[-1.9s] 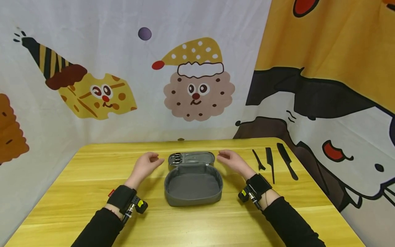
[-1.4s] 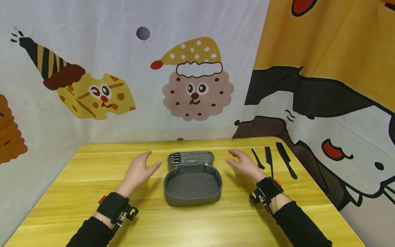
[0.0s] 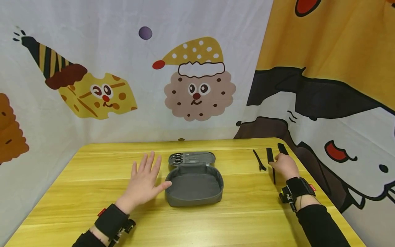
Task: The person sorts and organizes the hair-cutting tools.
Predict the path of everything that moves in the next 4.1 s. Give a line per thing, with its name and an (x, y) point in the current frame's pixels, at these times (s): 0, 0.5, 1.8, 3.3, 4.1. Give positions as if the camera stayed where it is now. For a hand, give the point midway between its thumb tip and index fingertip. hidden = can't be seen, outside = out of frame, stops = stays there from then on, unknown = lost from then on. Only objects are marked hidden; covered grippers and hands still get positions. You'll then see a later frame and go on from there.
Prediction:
black rat-tail comb: (272, 162) (271, 163) (270, 162) (260, 146) (239, 147)
right hand: (276, 165) (276, 169) (275, 167) (261, 153) (236, 150)

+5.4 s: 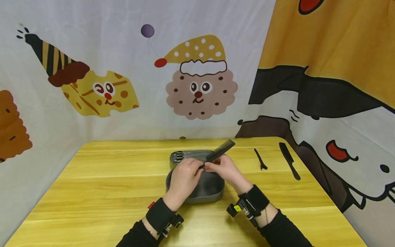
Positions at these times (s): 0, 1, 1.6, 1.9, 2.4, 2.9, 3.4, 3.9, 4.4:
black rat-tail comb: (208, 159) (202, 161) (199, 161) (198, 163) (197, 168) (195, 177) (196, 183) (196, 186) (197, 186)
left hand: (204, 168) (200, 168) (197, 168) (196, 170) (194, 175) (190, 181) (188, 184) stops
right hand: (206, 163) (209, 164) (217, 164) (219, 169) (220, 175) stops

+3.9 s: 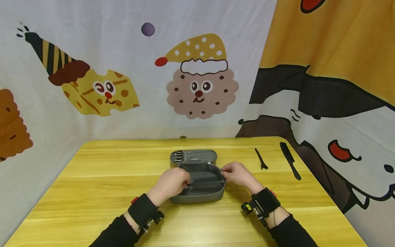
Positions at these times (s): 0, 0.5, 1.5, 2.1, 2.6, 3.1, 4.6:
left hand: (188, 185) (187, 186) (188, 189) (187, 190) (190, 190) (188, 181) (173, 177)
right hand: (222, 174) (222, 174) (222, 175) (222, 175) (224, 170) (233, 165) (278, 158)

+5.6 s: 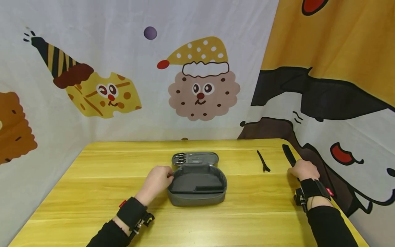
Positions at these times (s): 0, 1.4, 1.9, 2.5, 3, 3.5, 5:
black wide comb with handle: (293, 162) (291, 161) (286, 158) (272, 148) (257, 143) (235, 143) (208, 151)
left hand: (174, 179) (173, 178) (174, 178) (175, 175) (180, 169) (189, 166) (202, 168)
right hand: (297, 173) (297, 171) (294, 168) (277, 156) (259, 154) (238, 156) (204, 164)

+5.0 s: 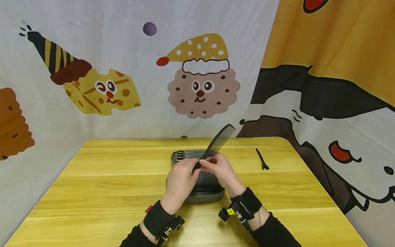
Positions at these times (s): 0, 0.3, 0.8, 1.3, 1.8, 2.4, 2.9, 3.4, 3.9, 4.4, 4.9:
black wide comb with handle: (210, 148) (208, 149) (208, 149) (207, 150) (206, 150) (200, 150) (204, 151) (207, 153) (208, 158) (201, 159) (199, 166)
left hand: (202, 166) (200, 166) (199, 165) (198, 166) (198, 166) (194, 166) (195, 172) (196, 176) (184, 165) (169, 170) (172, 176)
right hand: (204, 162) (202, 163) (201, 163) (201, 163) (201, 163) (211, 159) (201, 163) (203, 165) (205, 161) (200, 159) (196, 164)

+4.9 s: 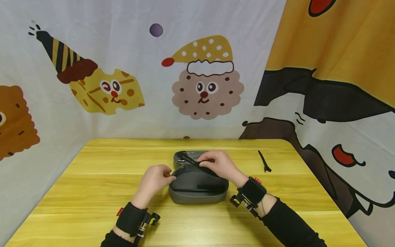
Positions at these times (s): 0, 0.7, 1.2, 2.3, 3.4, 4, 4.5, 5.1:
black wide comb with handle: (202, 167) (199, 174) (197, 180) (198, 184) stops
right hand: (199, 164) (197, 173) (195, 178) (196, 181) (197, 183) (197, 184) (197, 182) (201, 172)

